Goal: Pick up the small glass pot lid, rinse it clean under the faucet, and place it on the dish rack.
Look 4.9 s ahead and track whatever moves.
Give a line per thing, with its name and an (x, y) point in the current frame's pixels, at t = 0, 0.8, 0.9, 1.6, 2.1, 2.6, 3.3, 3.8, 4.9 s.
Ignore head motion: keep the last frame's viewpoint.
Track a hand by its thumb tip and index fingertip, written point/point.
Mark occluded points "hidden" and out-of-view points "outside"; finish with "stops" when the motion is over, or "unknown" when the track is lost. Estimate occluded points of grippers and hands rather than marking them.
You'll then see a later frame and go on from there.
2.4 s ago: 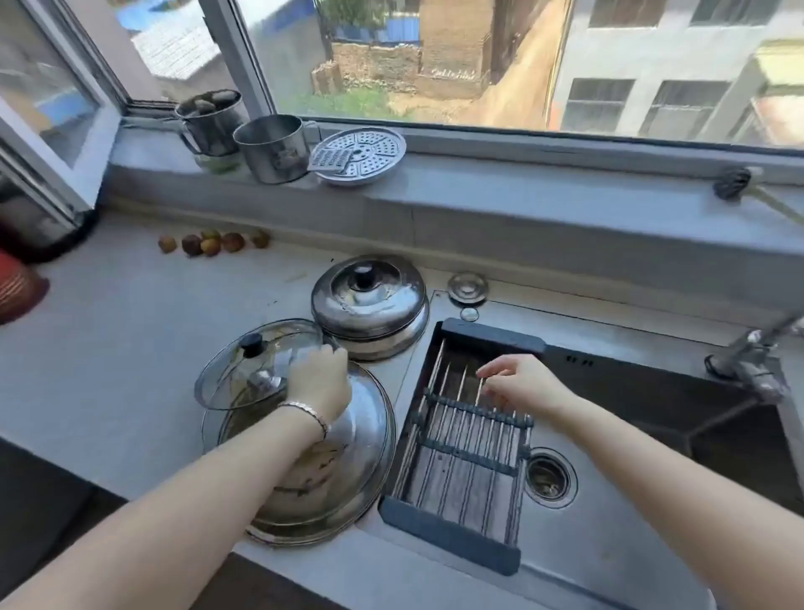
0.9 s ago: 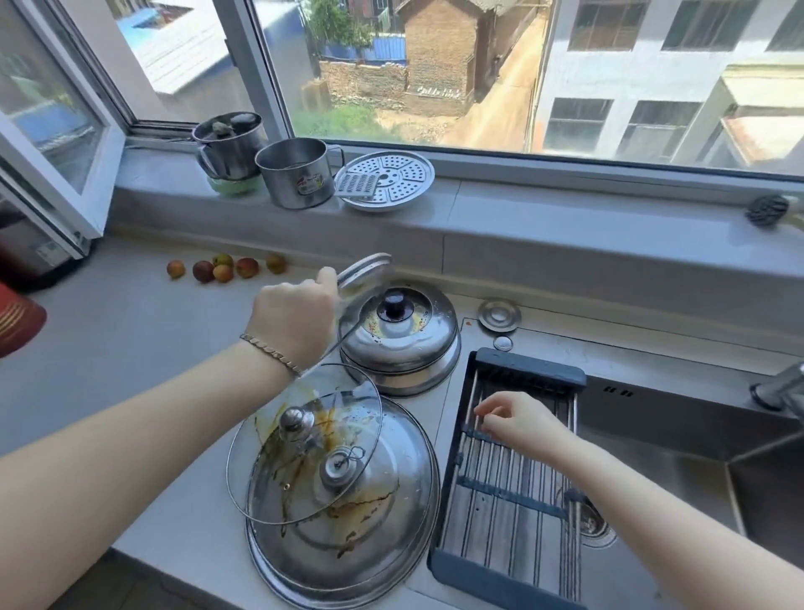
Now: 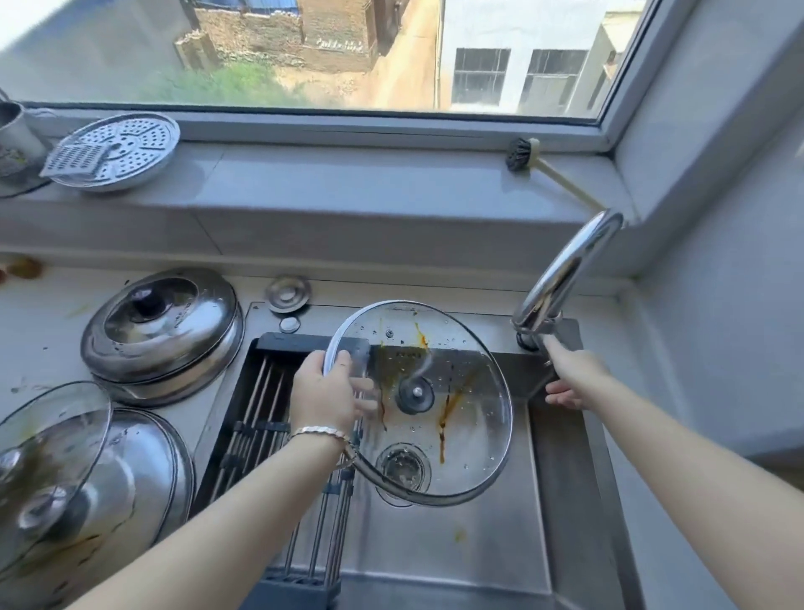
small glass pot lid with black knob: (418, 401) (454, 396) (454, 399) (464, 428) (471, 440) (466, 435) (464, 412) (432, 364) (439, 349)
chrome faucet handle: (550, 342) (562, 353) stops
left hand: (340, 353)/(352, 368) (376, 347)/(389, 361) (377, 348)/(390, 362) (377, 375)/(388, 396) (380, 385)/(390, 405) (376, 388)/(383, 417) (378, 372)/(387, 392) (354, 330)/(364, 349) (374, 341)/(385, 342)
right hand: (545, 335)/(550, 370) (554, 375)/(555, 373) (554, 372)/(553, 373) (396, 449)/(402, 374) (412, 399)/(444, 344) (379, 415)/(385, 356) (379, 415)/(384, 352) (421, 427)/(428, 364) (420, 476)/(403, 438)

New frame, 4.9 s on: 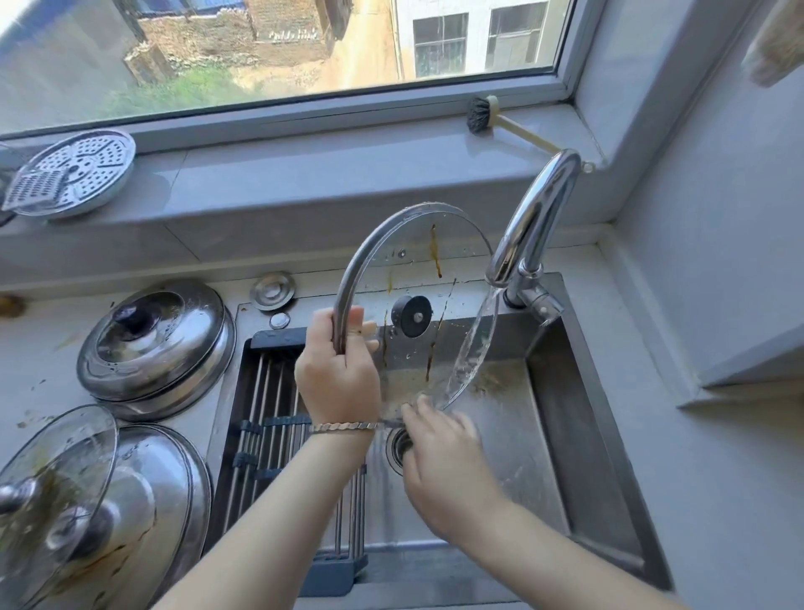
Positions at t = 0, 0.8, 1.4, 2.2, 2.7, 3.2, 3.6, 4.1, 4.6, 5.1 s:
small glass pot lid with black knob: (416, 314) (411, 345) (399, 377) (382, 393) (383, 387) (405, 474) (400, 428) (434, 422) (441, 410) (453, 405)
left hand: (349, 315)/(359, 315) (338, 298)/(344, 317) (359, 299)/(353, 311) (310, 380)/(318, 384) (317, 342)/(323, 347) (364, 377)/(363, 386) (335, 370)/(336, 379) (383, 396)/(366, 412) (429, 376)/(444, 385) (397, 353)/(429, 374)
right hand: (416, 439)/(399, 408) (462, 427)/(454, 430) (468, 421)/(469, 438) (454, 442)/(443, 449) (472, 464)/(441, 455) (434, 354)/(403, 361) (542, 445)/(469, 412) (479, 426)/(479, 428) (439, 369)/(418, 335) (420, 320)/(433, 294)

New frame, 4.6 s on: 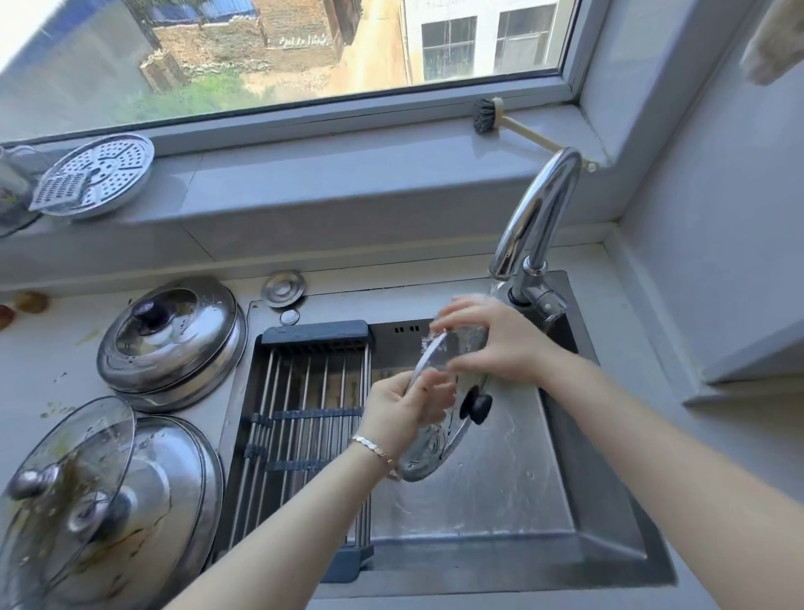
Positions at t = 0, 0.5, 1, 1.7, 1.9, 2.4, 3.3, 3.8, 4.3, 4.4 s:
small glass pot lid with black knob: (446, 400) (458, 396) (452, 378) (446, 381) (444, 391) (412, 344) (446, 383) (411, 370) (420, 376) (420, 377)
left hand: (435, 368)/(449, 377) (404, 345)/(434, 366) (380, 334)/(414, 357) (413, 355)/(439, 372) (398, 354)/(429, 376) (328, 335)/(376, 339) (352, 347)/(395, 368) (327, 342)/(365, 360) (342, 340)/(379, 360) (343, 338)/(379, 358)
right hand: (444, 360)/(424, 329) (426, 314)/(439, 290) (388, 343)/(382, 301) (458, 279)/(482, 297) (446, 292)/(470, 297) (433, 364)/(464, 327) (449, 302)/(442, 271) (470, 359)/(478, 334) (420, 345)/(434, 345) (432, 338)/(439, 341)

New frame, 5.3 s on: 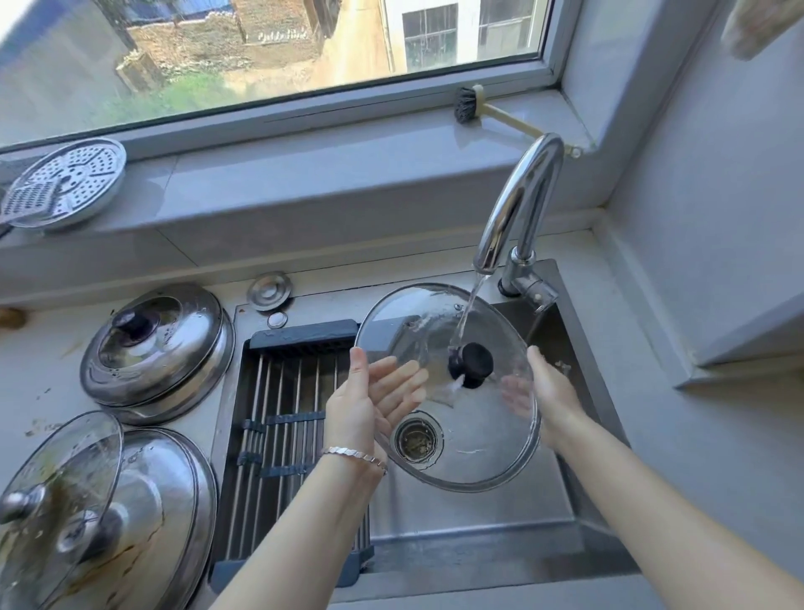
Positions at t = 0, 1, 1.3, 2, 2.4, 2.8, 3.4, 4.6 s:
small glass pot lid with black knob: (447, 384) (416, 415) (442, 392) (518, 371) (498, 400) (411, 409) (401, 408) (435, 458)
left hand: (361, 345)/(395, 362) (361, 326)/(373, 357) (338, 327)/(355, 362) (405, 365)/(437, 364) (414, 392)/(424, 422) (369, 371)/(371, 380) (372, 403)/(376, 410) (304, 486)/(313, 491)
right hand: (525, 347)/(509, 360) (466, 409)/(441, 435) (497, 385)/(467, 413) (596, 287)/(553, 294) (550, 314)/(538, 326) (517, 349)/(537, 328) (391, 472)/(394, 429) (481, 395)/(478, 407)

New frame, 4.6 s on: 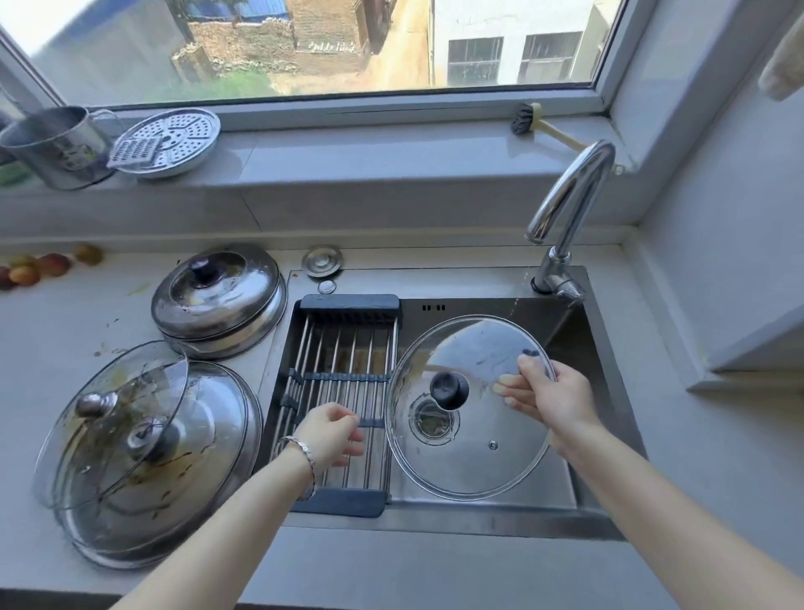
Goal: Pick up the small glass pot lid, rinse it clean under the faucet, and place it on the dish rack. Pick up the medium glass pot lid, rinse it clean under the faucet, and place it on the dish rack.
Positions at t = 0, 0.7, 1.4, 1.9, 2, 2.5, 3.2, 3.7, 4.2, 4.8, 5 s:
small glass pot lid with black knob: (470, 406) (347, 369) (362, 378) stops
medium glass pot lid with steel knob: (111, 424) (111, 424) (111, 424) (113, 425) (115, 426) (153, 405) (484, 397) (476, 367) (486, 343) (499, 351) (512, 360)
left hand: (353, 415)/(361, 420) (237, 396)/(247, 394) (248, 397)/(253, 398) (105, 392)/(101, 389) (101, 394)/(100, 394) (165, 366)/(147, 365) (382, 322)/(425, 367) (400, 307)/(430, 343) (414, 280)/(434, 315) (439, 285)/(466, 320) (441, 288)/(473, 327)
right hand: (519, 354)/(515, 363) (380, 339)/(384, 343) (389, 364)/(422, 356) (250, 362)/(240, 368) (249, 376)/(238, 382) (277, 332)/(284, 356) (581, 330)/(570, 360) (556, 290)/(563, 318) (565, 301)/(557, 312) (519, 281)/(541, 263) (463, 288)/(473, 264)

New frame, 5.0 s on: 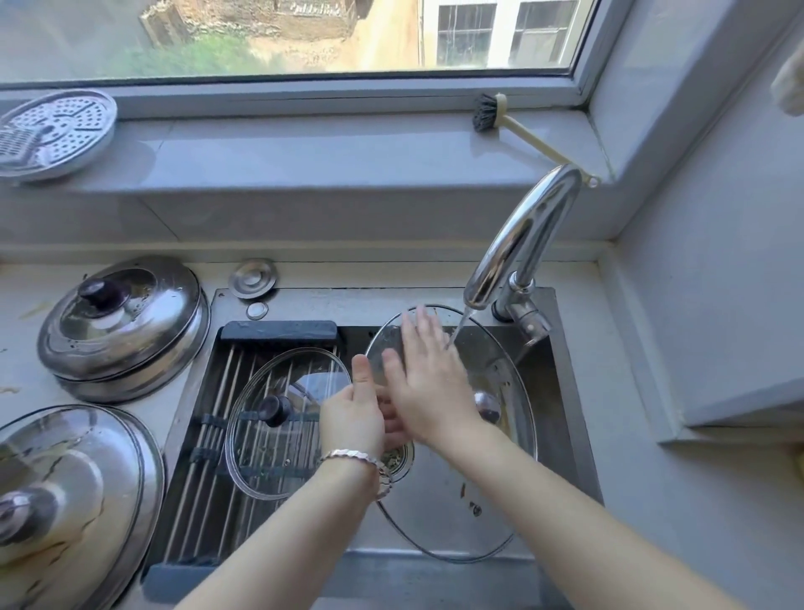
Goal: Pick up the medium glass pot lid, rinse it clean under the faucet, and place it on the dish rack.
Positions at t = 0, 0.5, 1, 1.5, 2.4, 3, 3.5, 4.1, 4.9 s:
medium glass pot lid with steel knob: (450, 431) (439, 434) (429, 436) (399, 378) (358, 379) (376, 395) (402, 437) (417, 442) (369, 411)
left hand: (359, 346)/(399, 395) (355, 352)/(389, 399) (359, 360)/(396, 406) (292, 332)/(347, 357) (245, 371)/(310, 382) (256, 379)/(321, 392) (288, 372)/(335, 416) (319, 369)/(362, 410) (275, 344)/(321, 379)
right hand: (389, 344)/(409, 305) (385, 334)/(417, 299) (426, 299)/(472, 301) (348, 422)/(344, 368) (382, 420)/(434, 365) (401, 405)/(422, 345) (412, 344)/(395, 311) (349, 387)/(348, 324) (384, 352)/(414, 370)

